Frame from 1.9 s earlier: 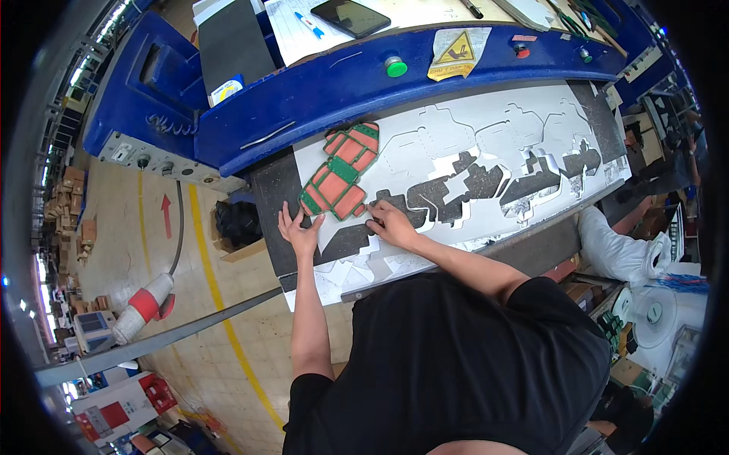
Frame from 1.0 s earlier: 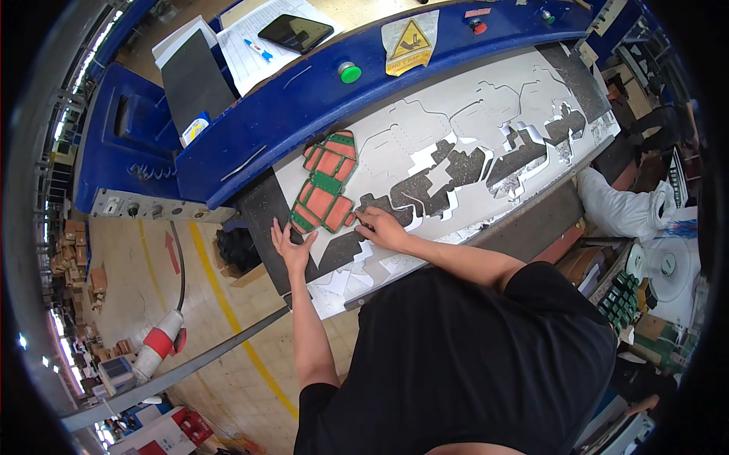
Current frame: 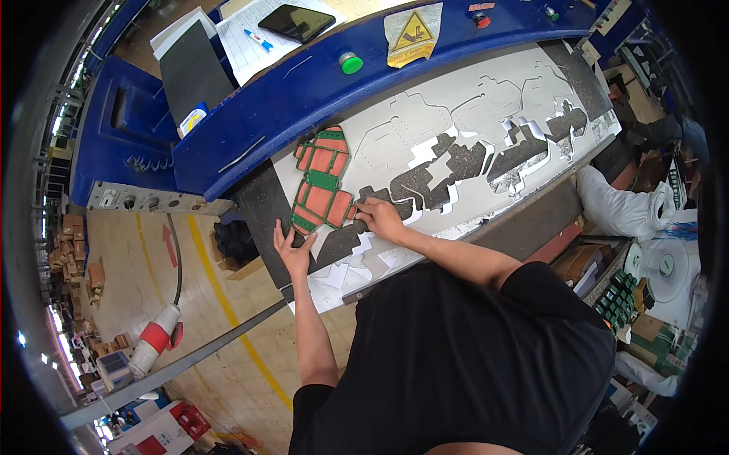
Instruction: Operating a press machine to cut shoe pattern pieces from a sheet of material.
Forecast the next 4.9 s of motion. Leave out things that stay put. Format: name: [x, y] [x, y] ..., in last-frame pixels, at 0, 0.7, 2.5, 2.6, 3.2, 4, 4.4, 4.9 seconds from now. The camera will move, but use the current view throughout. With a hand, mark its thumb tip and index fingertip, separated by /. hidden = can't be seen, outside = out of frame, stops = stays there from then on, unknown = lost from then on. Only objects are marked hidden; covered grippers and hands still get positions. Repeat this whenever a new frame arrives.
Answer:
left hand: [315, 236]/[298, 224] [318, 230]/[298, 222] [340, 223]/[314, 222] [340, 223]/[314, 222] [342, 221]/[316, 219] stops
right hand: [358, 216]/[355, 209] [358, 199]/[356, 195] [359, 180]/[353, 172] [360, 180]/[353, 172] [361, 174]/[355, 167] stops

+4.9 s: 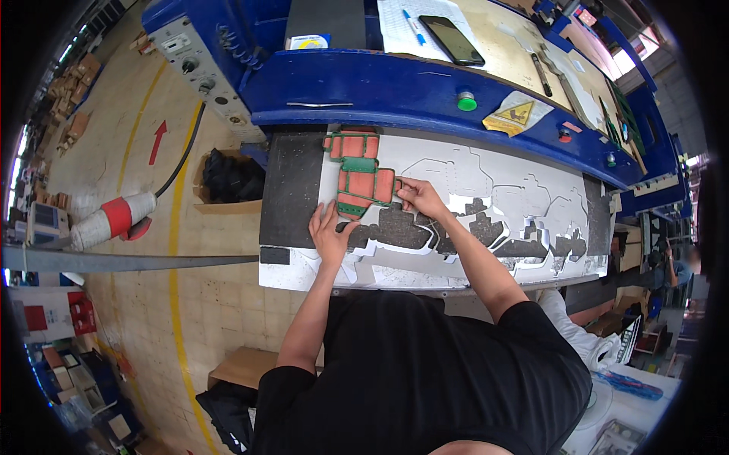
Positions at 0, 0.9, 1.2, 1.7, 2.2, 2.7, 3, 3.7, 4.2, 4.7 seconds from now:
green and orange cutting die: [359, 167] [360, 162] [358, 161] [360, 163] [367, 141] [429, 149] stops
grey sheet with cut-outs: [467, 198] [467, 198] [467, 198] [474, 204] [463, 202] [486, 207] [487, 203] [467, 210] [461, 212] [463, 206]
left hand: [357, 222]/[337, 205] [376, 229]/[373, 208] [334, 203]/[331, 192] [322, 207]/[308, 201] [318, 204]/[309, 202] [338, 208]/[323, 200] [343, 205]/[347, 210] [357, 199]/[356, 208] [373, 220]/[372, 232] [389, 213]/[364, 190]
right hand: [398, 192]/[394, 179] [370, 203]/[398, 151] [385, 195]/[390, 140] [372, 200]/[386, 151] [377, 170]/[397, 133] [424, 169]/[435, 153] [562, 210]/[559, 209] [570, 205]/[572, 208] [573, 219]/[575, 220] [482, 194]/[482, 182]

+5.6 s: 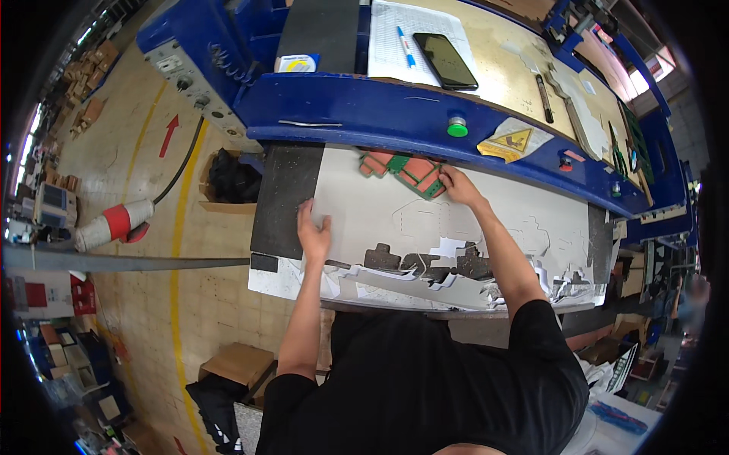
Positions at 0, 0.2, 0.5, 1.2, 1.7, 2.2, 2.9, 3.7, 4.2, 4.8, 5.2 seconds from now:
green and orange cutting die: [399, 166] [381, 179] [373, 194] [358, 206] [355, 210] [354, 211] stops
left hand: [329, 219]/[310, 199] [327, 223]/[298, 194] [336, 240]/[316, 204] [330, 252]/[310, 231] [327, 255]/[307, 235] stops
right hand: [439, 176]/[442, 176] [426, 174]/[425, 173] [412, 171]/[406, 168] [404, 210]/[398, 175] [401, 212]/[393, 175] [402, 210]/[391, 174] [403, 206]/[391, 180] stops

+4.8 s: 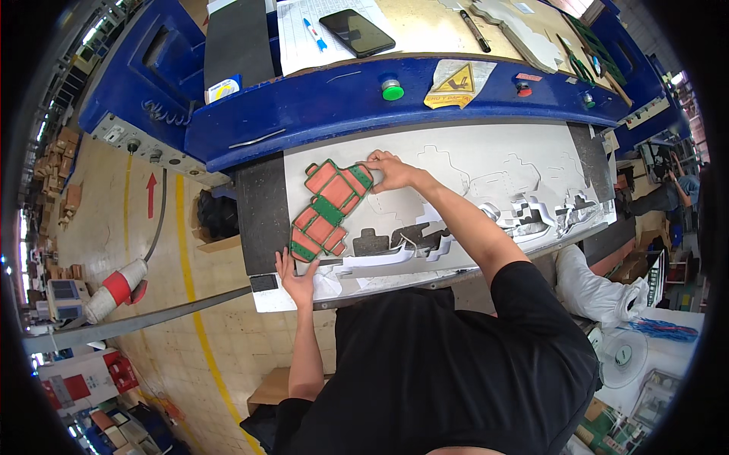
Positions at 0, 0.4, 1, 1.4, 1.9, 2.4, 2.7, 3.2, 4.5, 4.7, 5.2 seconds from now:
green and orange cutting die: [328, 210] [325, 211] [330, 204] [327, 205] [320, 206] [323, 169] [328, 174] [337, 164] [337, 174] stops
left hand: [315, 262]/[292, 250] [319, 260]/[293, 249] [315, 264]/[288, 250] [320, 262]/[292, 249] [321, 259]/[294, 247] [293, 201]/[273, 193] [334, 226]/[299, 207] [300, 192]/[280, 169] [299, 206]/[286, 190] stops
right hand: [374, 194]/[358, 165] [377, 190]/[361, 165] [376, 192]/[358, 167] [377, 193]/[364, 166] [375, 193]/[360, 161] [360, 196]/[366, 167] [346, 236]/[346, 231] [381, 153]/[389, 143] [388, 169]/[382, 154] stops

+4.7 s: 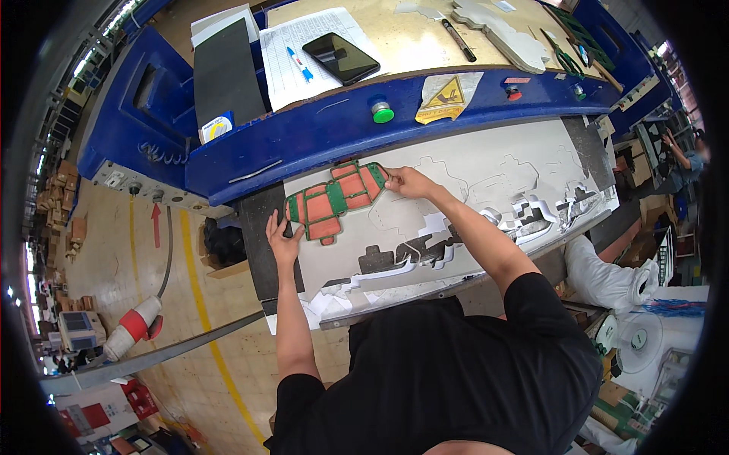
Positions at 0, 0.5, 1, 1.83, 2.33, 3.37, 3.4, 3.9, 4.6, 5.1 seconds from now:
sliding press table with dark cutting mat: [431, 221] [431, 221] [431, 221] [431, 221] [431, 221] [431, 221] [431, 221] [422, 190] [428, 191] [427, 194]
left hand: [301, 229]/[288, 215] [302, 229]/[289, 216] [303, 229]/[289, 211] [302, 227]/[288, 212] [296, 224]/[284, 208] [302, 243]/[293, 238] [308, 249]/[301, 245] [362, 251]/[357, 258] [362, 244]/[359, 251] [363, 250]/[359, 255]
right hand: [386, 186]/[380, 172] [385, 186]/[381, 175] [387, 185]/[380, 172] [384, 181]/[380, 172] [381, 182]/[382, 169] [404, 178]/[401, 176] [410, 172]/[407, 172] [396, 119]/[403, 130] [393, 257]/[394, 244] [394, 264]/[394, 247]

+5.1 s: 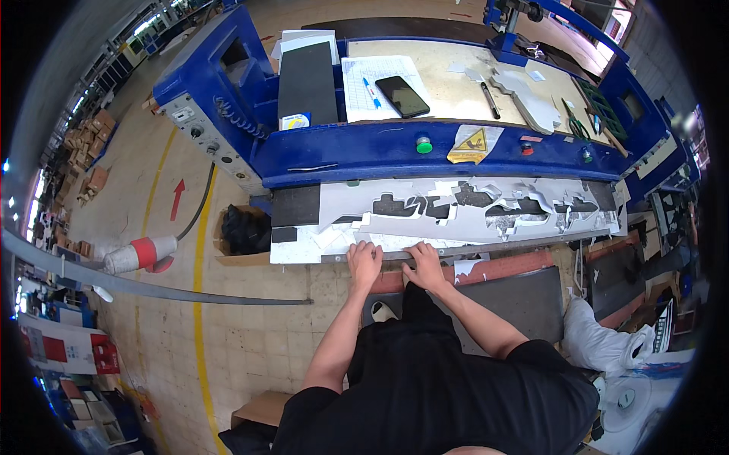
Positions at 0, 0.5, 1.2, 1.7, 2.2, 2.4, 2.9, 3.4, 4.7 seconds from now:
green and orange cutting die: [366, 179] [366, 179] [367, 190] [366, 191] [367, 198] [369, 196] [365, 191] [378, 222] [487, 231]
grey sheet with cut-outs: [450, 205] [450, 205] [450, 205] [428, 213] [438, 214] [438, 214] [438, 214] [438, 214] [455, 212]
sliding press table with dark cutting mat: [444, 213] [441, 231] [435, 243] stops
left hand: [380, 248]/[375, 252] [327, 228]/[320, 234] [339, 238]/[327, 244] [322, 231]/[317, 238] [330, 194]/[314, 182] [329, 196]/[314, 182] [329, 198]/[317, 181] [328, 195]/[310, 184] [339, 214]/[333, 221]
right hand: [405, 267]/[408, 251] [396, 271]/[398, 266] [336, 216]/[338, 184] [336, 213]/[338, 186] [343, 226]/[350, 188] [360, 225]/[349, 188] [370, 213]/[352, 180] [399, 255]/[373, 216] [472, 241]/[480, 207]

